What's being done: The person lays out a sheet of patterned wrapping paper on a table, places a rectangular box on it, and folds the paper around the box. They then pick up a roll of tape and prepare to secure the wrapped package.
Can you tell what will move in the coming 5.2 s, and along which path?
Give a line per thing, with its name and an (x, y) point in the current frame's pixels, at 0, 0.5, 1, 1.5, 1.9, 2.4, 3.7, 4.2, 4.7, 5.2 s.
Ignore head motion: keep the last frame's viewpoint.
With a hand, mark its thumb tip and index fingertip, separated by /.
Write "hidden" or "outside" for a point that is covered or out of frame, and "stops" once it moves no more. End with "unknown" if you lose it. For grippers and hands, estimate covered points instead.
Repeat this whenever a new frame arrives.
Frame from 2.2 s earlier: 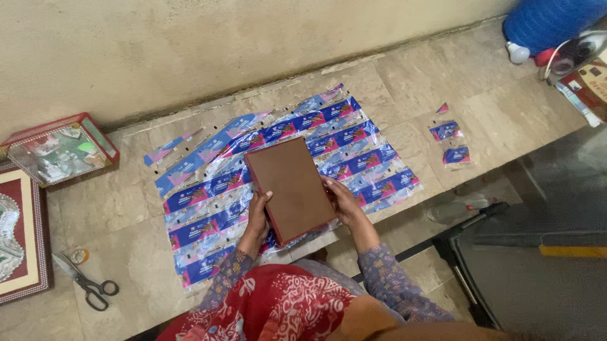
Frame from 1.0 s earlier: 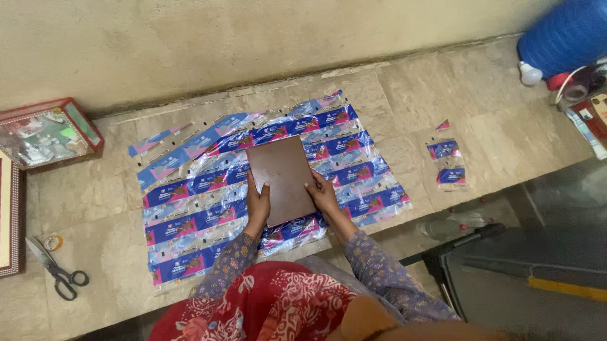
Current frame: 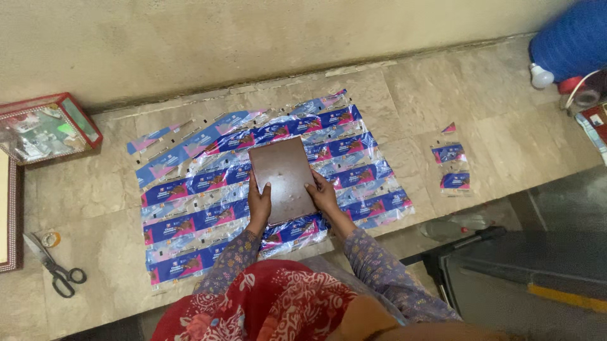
brown rectangular box: (285, 179) (284, 178) (283, 178) (283, 177) (283, 178) (282, 178) (280, 167) stops
blue and pink patterned wrapping paper sheet: (270, 186) (270, 186) (270, 186) (270, 186) (270, 186) (270, 186) (270, 186) (270, 181) (268, 178) (261, 174)
left hand: (269, 184)/(251, 169) (269, 184)/(251, 169) (267, 183)/(251, 168) (267, 181)/(251, 166) (268, 181)/(251, 167) (267, 183)/(250, 168) (198, 244)/(189, 232) (165, 270)/(144, 270) (163, 265)/(156, 272) (141, 266)/(136, 261)
right hand: (306, 186)/(309, 170) (305, 185)/(309, 169) (305, 184)/(310, 166) (304, 183)/(309, 166) (304, 183)/(308, 166) (304, 184)/(308, 168) (405, 198)/(418, 194) (409, 201)/(413, 206) (404, 201)/(415, 202) (320, 234)/(327, 223)

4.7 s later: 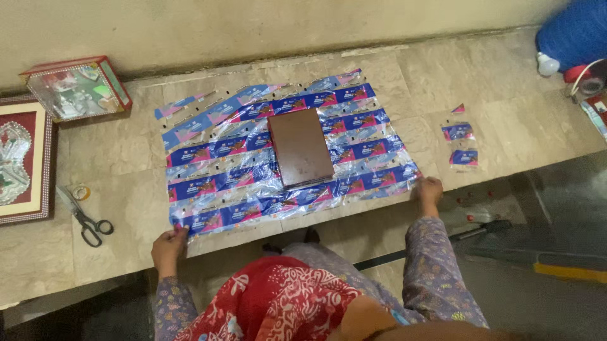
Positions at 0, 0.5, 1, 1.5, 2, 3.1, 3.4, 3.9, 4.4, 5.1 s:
blue and pink patterned wrapping paper sheet: (285, 154) (275, 154) (268, 152) (272, 152) (274, 154) (286, 145) (287, 144) (286, 144) (288, 149) (284, 156)
left hand: (187, 228)/(179, 236) (166, 227)/(161, 223) (155, 208)/(150, 203) (152, 216)/(123, 210) (281, 214)/(280, 194) (281, 186)/(281, 180) (277, 183)/(273, 180) (274, 182)/(271, 180) (275, 197)/(274, 194) (304, 195)/(302, 187)
right hand: (418, 172)/(428, 174) (339, 199)/(347, 188) (315, 208)/(317, 192) (328, 195)/(328, 189) (329, 187)/(329, 181) (338, 165)/(339, 163) (340, 165)/(341, 162) (341, 164)/(342, 160) (354, 179)/(354, 175) (419, 158)/(425, 153)

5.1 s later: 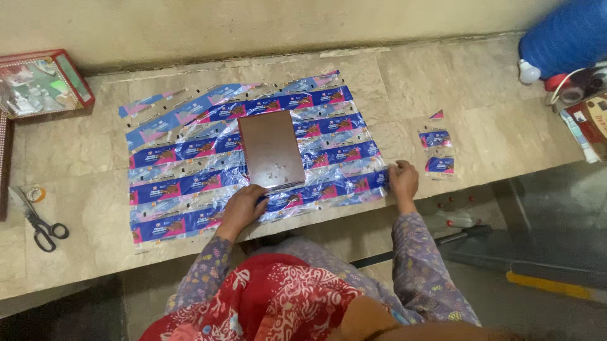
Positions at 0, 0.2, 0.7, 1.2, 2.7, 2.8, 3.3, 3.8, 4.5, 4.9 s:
blue and pink patterned wrapping paper sheet: (254, 158) (255, 158) (257, 159) (238, 161) (218, 165) (218, 164) (221, 161) (222, 165) (225, 166) (219, 161)
left hand: (266, 202)/(265, 193) (271, 198)/(271, 187) (256, 189)/(254, 175) (242, 171)/(238, 157) (225, 151)/(216, 136) (224, 147)/(212, 132) (229, 134)/(219, 121) (237, 155)/(233, 149) (236, 157)/(232, 152) (247, 158)/(234, 135)
right hand: (391, 166)/(398, 161) (388, 171)/(399, 167) (385, 165)/(388, 165) (339, 165)/(339, 163) (241, 200)/(245, 193) (259, 190)/(263, 182) (304, 178)/(315, 174) (309, 189)/(312, 186) (317, 197)/(319, 192) (318, 177)/(328, 163)

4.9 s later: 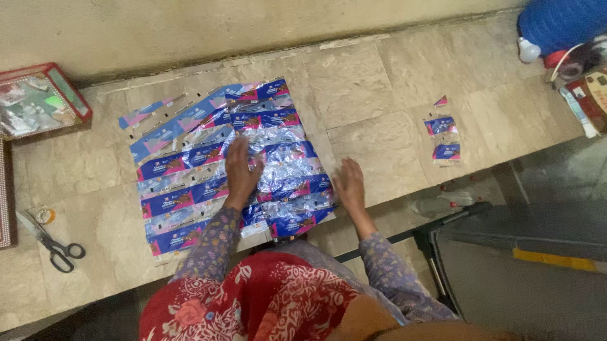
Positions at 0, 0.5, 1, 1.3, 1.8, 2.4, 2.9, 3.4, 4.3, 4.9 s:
left hand: (260, 161)/(247, 139) (250, 157)/(236, 148) (251, 157)/(250, 152) (252, 159)/(254, 153) (255, 160)/(259, 156) (265, 189)/(264, 173) (274, 195)/(266, 172) (278, 193)/(267, 170) (278, 184)/(269, 167) (280, 182)/(272, 165)
right hand: (334, 175)/(343, 160) (322, 153)/(327, 141) (331, 140)/(318, 143) (336, 142)/(321, 145) (333, 150)/(333, 143) (342, 168)/(341, 155) (341, 169)/(342, 156) (324, 172)/(325, 157) (328, 212)/(324, 199) (337, 209)/(333, 197)

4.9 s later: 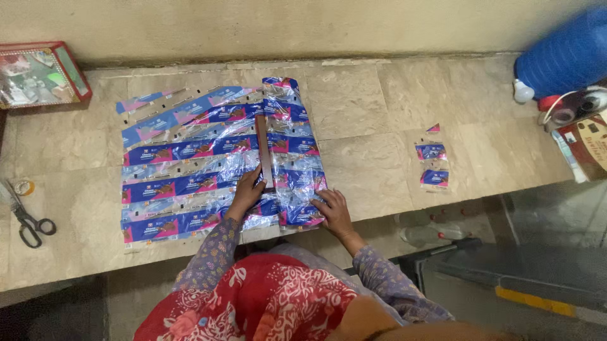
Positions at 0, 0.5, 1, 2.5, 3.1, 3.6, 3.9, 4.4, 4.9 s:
brown rectangular box: (267, 152) (267, 152) (267, 152) (275, 142) (282, 143) (284, 145) (265, 135) stops
blue and pink patterned wrapping paper sheet: (223, 158) (223, 156) (227, 161) (240, 156) (241, 154) (239, 154) (228, 157) (225, 161) (223, 161)
left hand: (265, 182)/(260, 164) (286, 155)/(281, 128) (285, 147)/(274, 122) (272, 188)/(258, 160) (279, 190)/(264, 165) (278, 188)/(265, 162) (269, 170)/(255, 147) (268, 109)/(257, 104) (268, 107)/(259, 95)
right hand: (317, 213)/(313, 200) (319, 213)/(313, 200) (328, 214)/(318, 200) (355, 159)/(356, 154) (348, 163)/(355, 137) (340, 166)/(342, 140) (305, 177)/(304, 147) (283, 190)/(280, 164) (275, 198)/(278, 165)

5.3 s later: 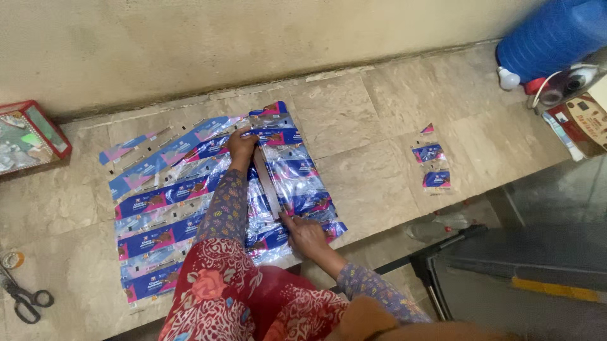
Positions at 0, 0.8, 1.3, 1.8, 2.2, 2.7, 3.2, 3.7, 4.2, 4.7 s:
left hand: (258, 136)/(249, 127) (263, 144)/(260, 125) (283, 156)/(265, 134) (255, 157)/(239, 145) (270, 202)/(260, 185) (271, 196)/(261, 177) (271, 194)/(261, 176) (271, 196)/(262, 177) (279, 210)/(265, 197) (276, 215)/(264, 204)
right hand: (294, 234)/(282, 212) (284, 242)/(279, 220) (283, 213)/(290, 182) (303, 201)/(310, 178) (326, 199)/(327, 189) (325, 206)/(334, 184) (317, 245)/(312, 228) (337, 240)/(332, 230) (336, 239)/(331, 230) (351, 217)/(352, 204)

